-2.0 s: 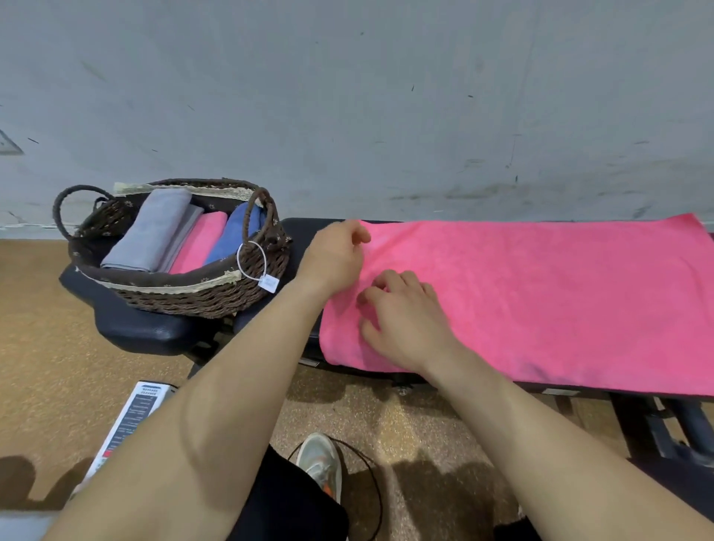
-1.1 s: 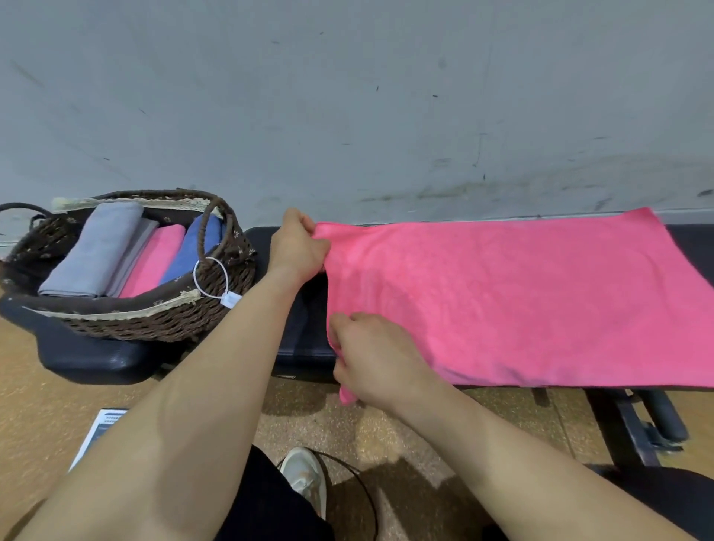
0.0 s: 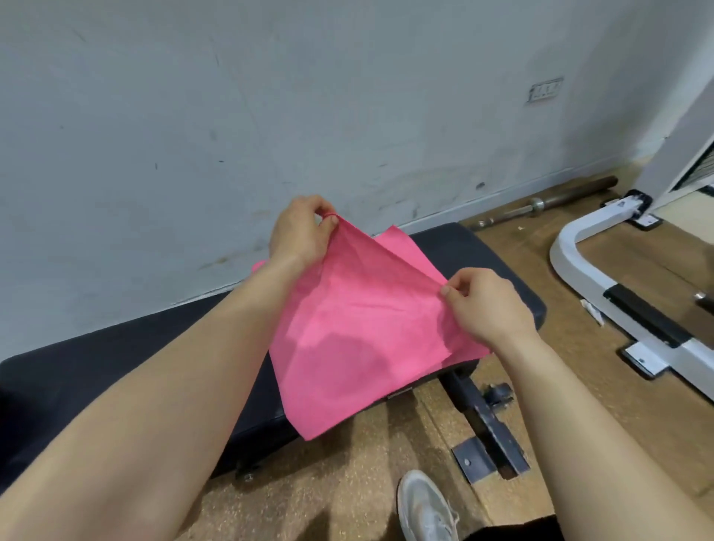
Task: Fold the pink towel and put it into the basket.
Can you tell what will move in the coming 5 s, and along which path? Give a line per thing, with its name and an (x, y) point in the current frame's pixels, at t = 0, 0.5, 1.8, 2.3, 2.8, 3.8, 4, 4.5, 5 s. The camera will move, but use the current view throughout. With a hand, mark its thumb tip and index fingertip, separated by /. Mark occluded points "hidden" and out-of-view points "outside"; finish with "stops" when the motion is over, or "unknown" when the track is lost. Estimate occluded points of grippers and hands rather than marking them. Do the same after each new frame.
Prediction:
pink towel: (368, 329) (382, 338) (371, 342) (369, 342) (360, 346) (255, 348) (249, 315) (252, 339) (255, 345)
left hand: (333, 217)/(334, 216) (407, 228)/(401, 224) (351, 280)/(345, 272) (362, 271)/(352, 261) (267, 341)/(260, 343) (104, 281)/(103, 284) (104, 265)/(104, 268) (142, 402)/(131, 399) (143, 421)/(139, 413)
right hand: (440, 282)/(442, 298) (501, 302)/(485, 301) (364, 269)/(360, 276) (363, 281)/(359, 278) (380, 304)/(379, 302) (304, 240)/(300, 238) (298, 225)/(292, 219) (337, 329)/(328, 324) (349, 343)/(333, 345)

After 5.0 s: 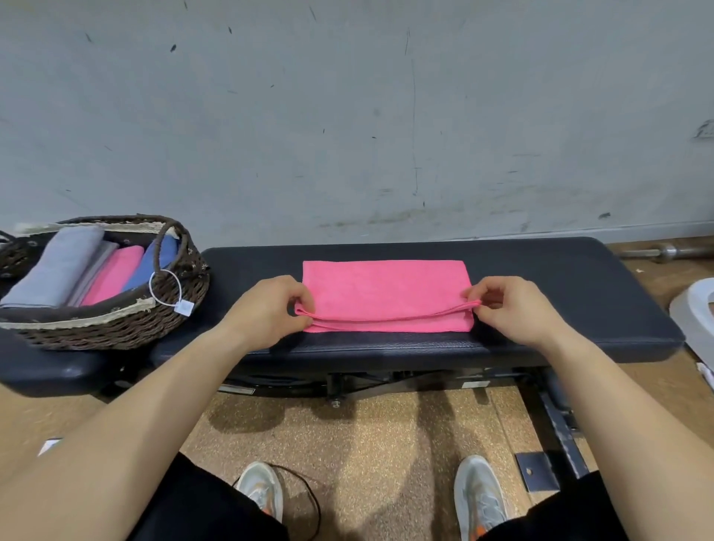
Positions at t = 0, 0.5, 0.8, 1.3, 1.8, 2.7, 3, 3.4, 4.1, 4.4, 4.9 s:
pink towel: (386, 294) (386, 298) (384, 299) (379, 299) (370, 297) (396, 298) (410, 300) (394, 300) (390, 315) (404, 320) (407, 306)
left hand: (311, 320)/(312, 313) (376, 282)/(373, 263) (368, 293)/(355, 260) (319, 284)/(290, 278) (320, 263)/(303, 255) (431, 288)/(433, 274) (403, 257)/(411, 252) (385, 281)/(387, 261) (380, 290)/(364, 284) (401, 291)/(398, 279) (379, 281)/(373, 272)
right hand: (479, 312)/(468, 308) (403, 286)/(400, 268) (398, 294)/(413, 260) (396, 305)/(396, 277) (378, 326)/(373, 301) (441, 326)/(442, 302) (450, 275)/(444, 260) (407, 290)/(420, 261) (404, 296)/(425, 271) (418, 297)/(420, 284) (434, 291)/(435, 282)

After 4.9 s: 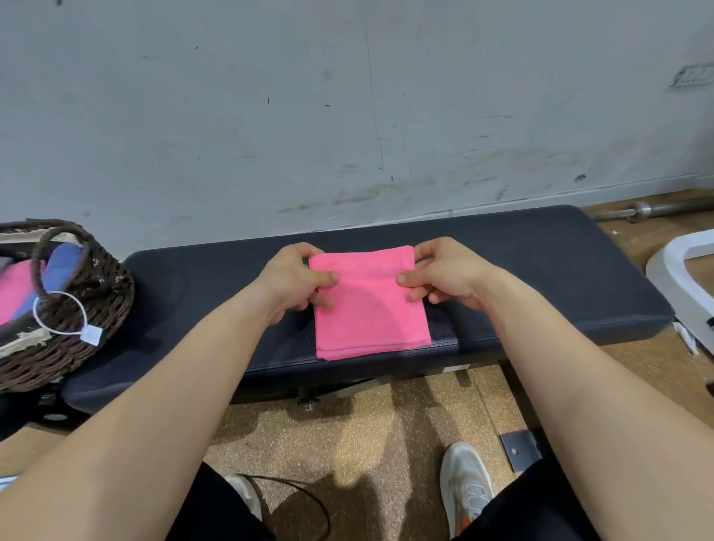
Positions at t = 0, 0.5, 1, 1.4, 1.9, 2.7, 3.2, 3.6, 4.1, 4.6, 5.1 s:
pink towel: (369, 303) (371, 303) (373, 321) (366, 321) (379, 321) (370, 326) (339, 366) (98, 308) outside outside outside
left hand: (334, 277)/(328, 266) (335, 293)/(330, 279) (325, 342)/(331, 333) (349, 308)/(331, 331) (365, 275)/(345, 278) (357, 285)/(351, 281) (345, 347)/(313, 335) (56, 289)/(35, 309) outside outside outside
right hand: (399, 284)/(400, 272) (411, 292)/(404, 278) (393, 280)/(429, 303) (387, 302)/(388, 288) (394, 305)/(392, 289) (386, 284)/(383, 280) (337, 330)/(362, 335) (125, 286)/(153, 240) outside outside outside/(13, 271)

